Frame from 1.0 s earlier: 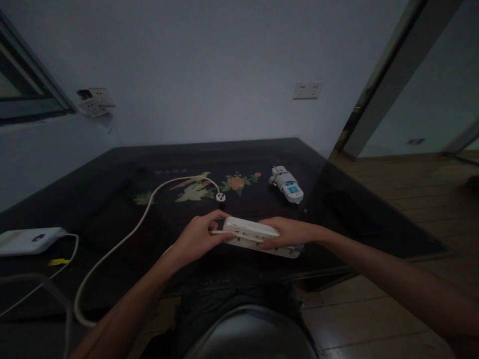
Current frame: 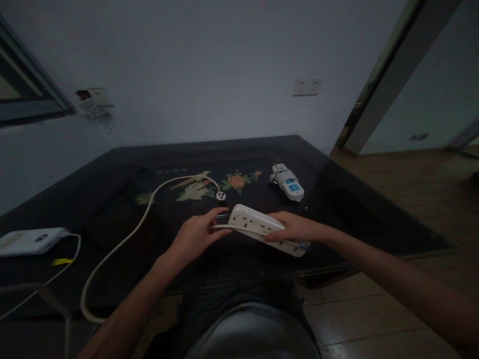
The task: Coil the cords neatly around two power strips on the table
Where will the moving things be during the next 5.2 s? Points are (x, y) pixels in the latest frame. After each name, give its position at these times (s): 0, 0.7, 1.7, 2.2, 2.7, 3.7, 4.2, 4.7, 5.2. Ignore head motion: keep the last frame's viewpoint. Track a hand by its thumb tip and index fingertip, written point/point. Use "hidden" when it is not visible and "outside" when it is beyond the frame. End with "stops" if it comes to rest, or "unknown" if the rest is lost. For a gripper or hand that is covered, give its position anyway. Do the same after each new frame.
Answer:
white power strip with cream cord: (265, 227) (268, 218) (261, 238) (244, 263) (243, 229) (295, 187) (296, 195) (271, 213) (249, 245)
left hand: (229, 230)/(228, 212) (220, 230)/(218, 229) (215, 232)/(213, 229) (233, 218)/(233, 213) (240, 207)/(246, 209) (210, 245)/(212, 256) (205, 271)/(208, 269) (213, 277)/(218, 272) (209, 235)/(207, 238)
right hand: (266, 241)/(257, 230) (269, 230)/(268, 219) (263, 251)/(261, 239) (253, 288)/(250, 266) (243, 256)/(236, 232) (292, 191)/(290, 188) (292, 195)/(291, 196) (267, 217)/(268, 214) (252, 257)/(255, 241)

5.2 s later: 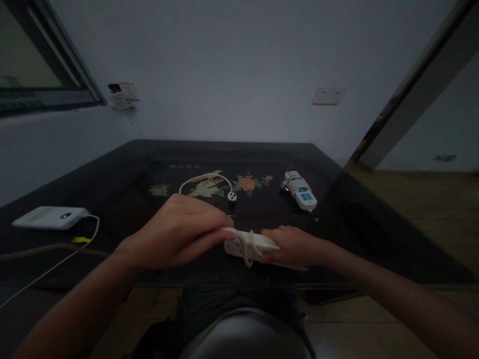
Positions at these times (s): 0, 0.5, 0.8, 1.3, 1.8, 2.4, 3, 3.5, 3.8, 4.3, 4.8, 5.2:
white power strip with cream cord: (262, 248) (250, 260) (245, 267) (247, 268) (250, 276) (265, 223) (299, 179) (304, 194) (308, 201) (302, 210) (268, 230) (250, 255)
left hand: (231, 233)/(226, 235) (238, 214)/(233, 220) (243, 210)/(237, 218) (250, 206)/(244, 214) (242, 200)/(235, 215) unknown
right hand: (261, 261)/(264, 245) (254, 274)/(252, 252) (248, 280)/(245, 256) (246, 293)/(245, 261) (259, 281)/(258, 266) (262, 248)/(264, 232) (294, 183)/(288, 182) (302, 194)/(294, 196) (303, 199)/(297, 205) (296, 205)/(292, 212) (264, 228)/(259, 231) (248, 264)/(246, 254)

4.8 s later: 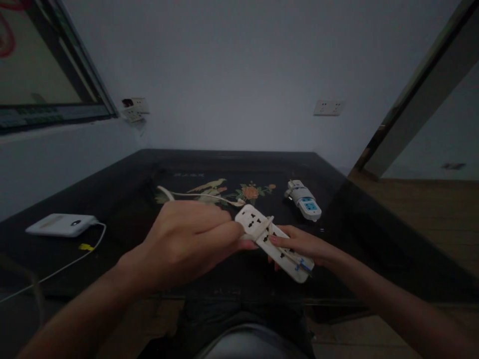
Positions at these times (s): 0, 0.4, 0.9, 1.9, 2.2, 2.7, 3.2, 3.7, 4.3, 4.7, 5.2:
white power strip with cream cord: (272, 241) (255, 266) (249, 269) (277, 222) (304, 202) (335, 212) (332, 272) (319, 259) (312, 224) (304, 232) (282, 247)
left hand: (247, 242)/(227, 245) (269, 224)/(253, 225) (256, 221)/(247, 221) unknown
right hand: (268, 238)/(263, 242) (253, 276)/(251, 265) (247, 294)/(247, 261) (274, 259)/(261, 229) (299, 217)/(290, 207) (352, 224)/(315, 218) (370, 351)/(300, 313) (343, 308)/(306, 302) (313, 242)/(299, 235) (303, 248)/(295, 233) (287, 269)/(278, 246)

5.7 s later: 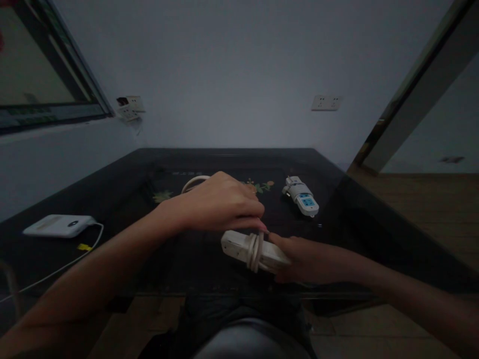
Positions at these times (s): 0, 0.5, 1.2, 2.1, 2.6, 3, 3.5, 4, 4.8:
white power strip with cream cord: (263, 253) (251, 261) (242, 282) (288, 222) (363, 142) (356, 153) (307, 199) (258, 240) (242, 275)
left hand: (265, 230)/(249, 228) (252, 233)/(241, 232) (241, 231)/(233, 237) unknown
right hand: (279, 282)/(264, 254) (278, 265)/(262, 260) (275, 259)/(253, 251) (289, 237)/(278, 190) (342, 168)/(344, 141) (341, 169)/(341, 155) (302, 212)/(299, 200) (264, 260)/(257, 238) (263, 268)/(241, 255)

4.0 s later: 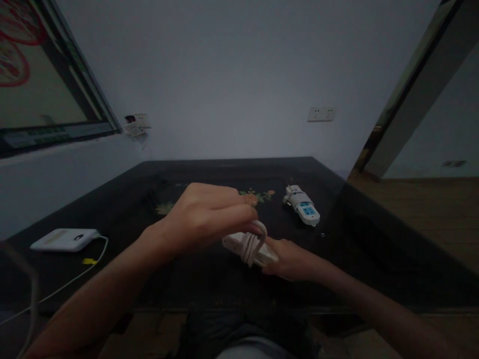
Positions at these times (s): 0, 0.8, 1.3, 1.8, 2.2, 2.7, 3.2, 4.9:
white power strip with cream cord: (257, 251) (242, 288) (245, 292) (290, 211) (305, 178) (302, 187) (291, 205) (238, 300)
left hand: (257, 226)/(245, 223) (236, 208)/(230, 206) (239, 219)/(231, 221) (240, 216)/(239, 227) (234, 230)/(235, 240) (226, 246)/(225, 262) (226, 257)/(227, 256) (234, 245)/(230, 250)
right hand: (266, 272)/(258, 249) (263, 280)/(241, 266) (279, 269)/(256, 248) (290, 225)/(281, 186) (295, 199)/(299, 177) (298, 204)/(297, 195) (291, 219)/(290, 212) (263, 289)/(243, 271)

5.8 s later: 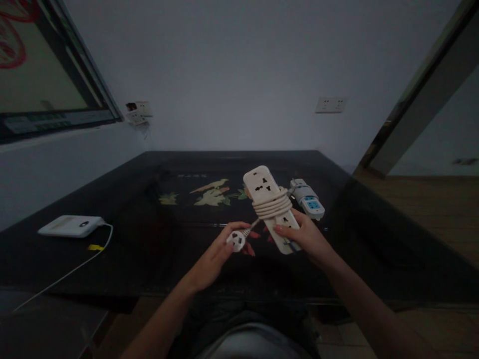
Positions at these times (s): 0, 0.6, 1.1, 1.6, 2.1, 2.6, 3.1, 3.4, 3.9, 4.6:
white power strip with cream cord: (273, 208) (259, 229) (255, 232) (255, 226) (256, 225) (258, 226) (256, 229) (257, 228) (260, 225) (249, 250)
left hand: (234, 243)/(250, 227) (248, 268)/(247, 252) (247, 248)/(233, 223) (249, 251)/(250, 222) (248, 238)/(241, 219) (251, 243)/(255, 228) (248, 247)/(252, 233) (248, 242)/(250, 231) (251, 237)/(251, 226) (249, 269)/(256, 219)
right hand: (271, 227)/(271, 216) (260, 244)/(257, 237) (252, 244)/(250, 235) (252, 231)/(249, 225) (252, 231)/(250, 223) (263, 232)/(254, 222) (262, 233)/(256, 222) (260, 233)/(257, 221) (256, 237)/(260, 221) (251, 257)/(245, 235)

